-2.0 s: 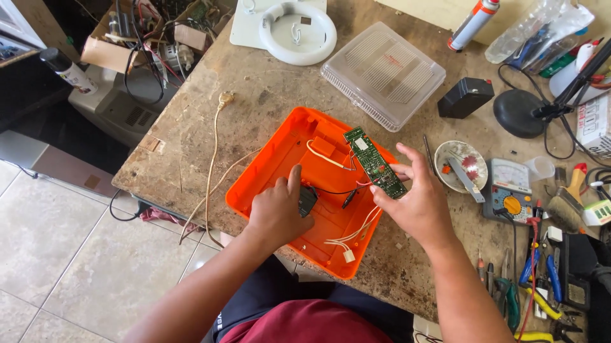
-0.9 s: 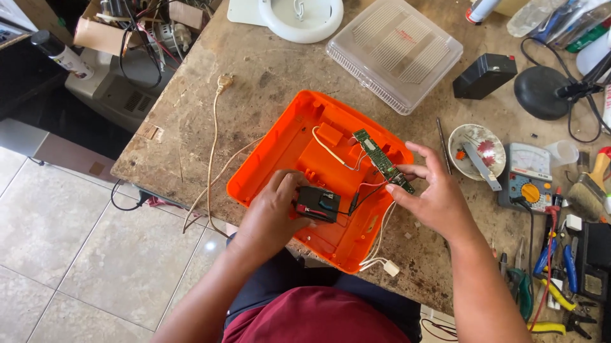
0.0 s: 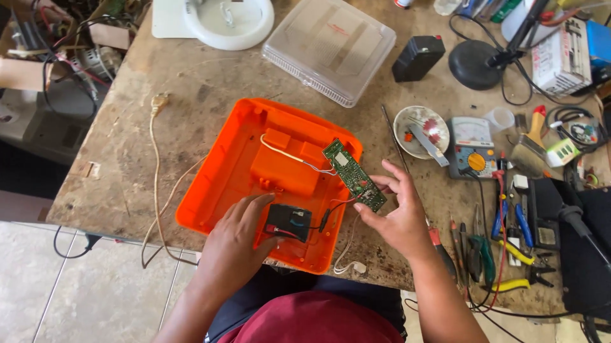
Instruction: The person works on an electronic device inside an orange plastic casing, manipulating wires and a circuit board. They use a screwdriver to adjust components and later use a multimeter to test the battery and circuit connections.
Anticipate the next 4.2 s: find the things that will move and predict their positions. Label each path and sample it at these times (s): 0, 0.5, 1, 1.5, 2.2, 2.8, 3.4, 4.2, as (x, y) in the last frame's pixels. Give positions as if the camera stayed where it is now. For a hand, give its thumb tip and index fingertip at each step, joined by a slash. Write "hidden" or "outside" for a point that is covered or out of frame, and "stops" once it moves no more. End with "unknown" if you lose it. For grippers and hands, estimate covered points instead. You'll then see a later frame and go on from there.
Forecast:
orange plastic casing: (270, 183) (269, 185) (291, 169) (299, 160) stops
green circuit board with wires: (354, 176) (361, 181) (350, 191) (347, 200) stops
small black battery with wired terminals: (288, 223) (269, 184) stops
left hand: (278, 241)/(271, 198) (246, 234)/(168, 217) (226, 166)/(198, 138) (230, 136)/(217, 110) (333, 259)/(324, 245) (337, 243)/(331, 221) stops
right hand: (358, 209)/(384, 165) (359, 212)/(393, 182) (345, 221)/(380, 191) (332, 234)/(371, 207) (334, 238)/(370, 209) (343, 234)/(367, 214) (348, 234)/(365, 220) (348, 233)/(357, 223)

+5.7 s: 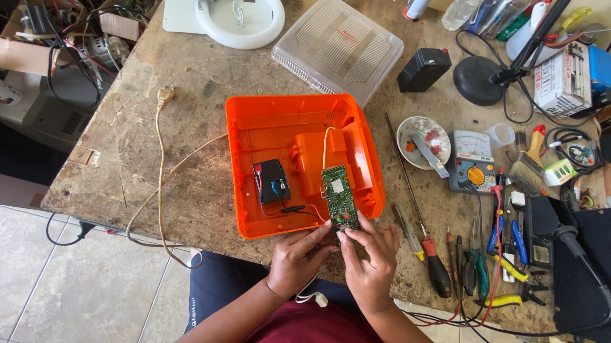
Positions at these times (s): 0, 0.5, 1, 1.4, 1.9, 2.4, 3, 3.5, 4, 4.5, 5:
green circuit board with wires: (341, 199) (339, 199) (345, 196) (351, 198) (349, 197) (354, 193) stops
small black battery with wired terminals: (271, 181) (271, 181) (271, 181) (271, 181) (271, 181) (276, 184) (295, 185) (288, 177) stops
left hand: (337, 248)/(329, 223) (330, 255)/(335, 227) (315, 252)/(317, 230) (295, 259)/(294, 240) (271, 219)/(239, 170) (269, 208)/(264, 163) (296, 209)/(280, 164) (296, 204)/(273, 156) stops
right hand: (340, 239)/(346, 235) (347, 234)/(364, 210) (377, 228)/(394, 204) (389, 214)/(392, 201) (381, 225)/(386, 223) (389, 215)/(390, 213) (395, 199)/(395, 200) (394, 205)/(393, 205) stops

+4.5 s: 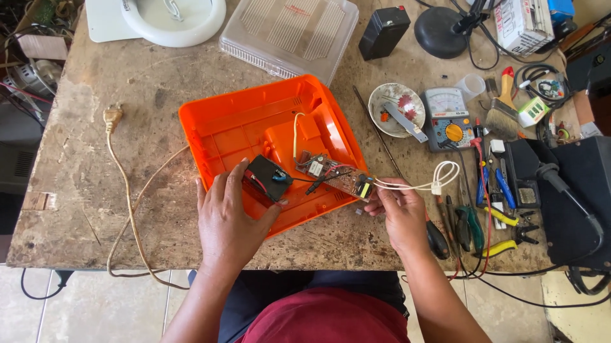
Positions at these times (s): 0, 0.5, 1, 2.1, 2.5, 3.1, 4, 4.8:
right hand: (379, 185)/(376, 182) (379, 185)/(377, 182) (378, 184)/(375, 182) (379, 185)/(376, 183) (378, 189)/(379, 179) (365, 203)/(378, 172) (363, 205)/(372, 176) (360, 204)/(362, 167)

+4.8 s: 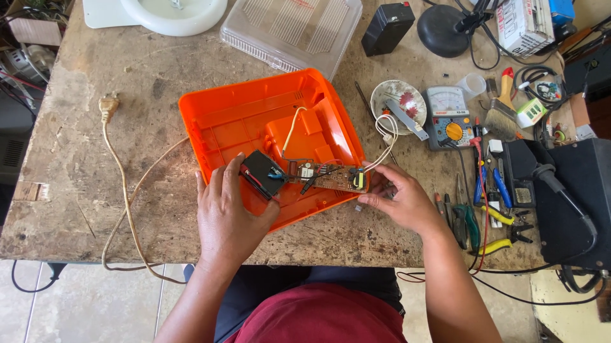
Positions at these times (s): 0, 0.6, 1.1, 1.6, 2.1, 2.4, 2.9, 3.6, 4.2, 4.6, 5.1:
green circuit board with wires: (328, 176) (329, 175) (328, 175) (328, 177) (329, 176) (329, 177) (327, 176) (339, 168) (341, 170) stops
right hand: (362, 201)/(364, 164) (360, 201)/(364, 164) (360, 201)/(364, 165) (362, 199)/(365, 165) (361, 200)/(365, 164) (361, 199)/(365, 164) (365, 200)/(367, 164) (378, 201)/(377, 190) (392, 181)/(372, 174) (366, 206)/(384, 167) (358, 217)/(393, 180)

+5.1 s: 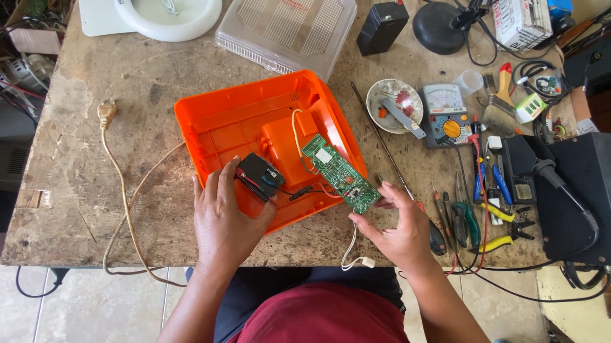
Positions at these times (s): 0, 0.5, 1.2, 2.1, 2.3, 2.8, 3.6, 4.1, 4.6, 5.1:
green circuit board with wires: (341, 173) (339, 176) (333, 180) stops
left hand: (271, 202)/(237, 158) (265, 207)/(237, 156) (266, 205)/(235, 150) (253, 220)/(235, 148) (254, 218)/(234, 148) (267, 207)/(226, 150) (270, 204)/(228, 151) (251, 218)/(228, 150) (233, 213)/(209, 156) (235, 212)/(214, 157)
right hand: (355, 217)/(388, 180) (353, 220)/(387, 186) (350, 222)/(382, 189) (350, 219)/(378, 194) stops

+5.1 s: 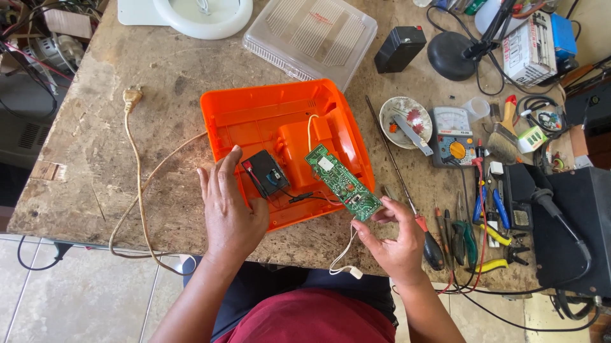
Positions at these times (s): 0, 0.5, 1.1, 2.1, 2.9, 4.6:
left hand: (248, 205)/(237, 148) (249, 204)/(238, 153) (248, 203)/(235, 148) (246, 203)/(237, 153) (358, 218)/(350, 207) (352, 190)/(353, 179)
right hand: (356, 223)/(386, 199) (357, 223)/(383, 200) (360, 217)/(391, 191) (356, 221)/(385, 197) (378, 196)/(372, 188) (334, 211)/(347, 175)

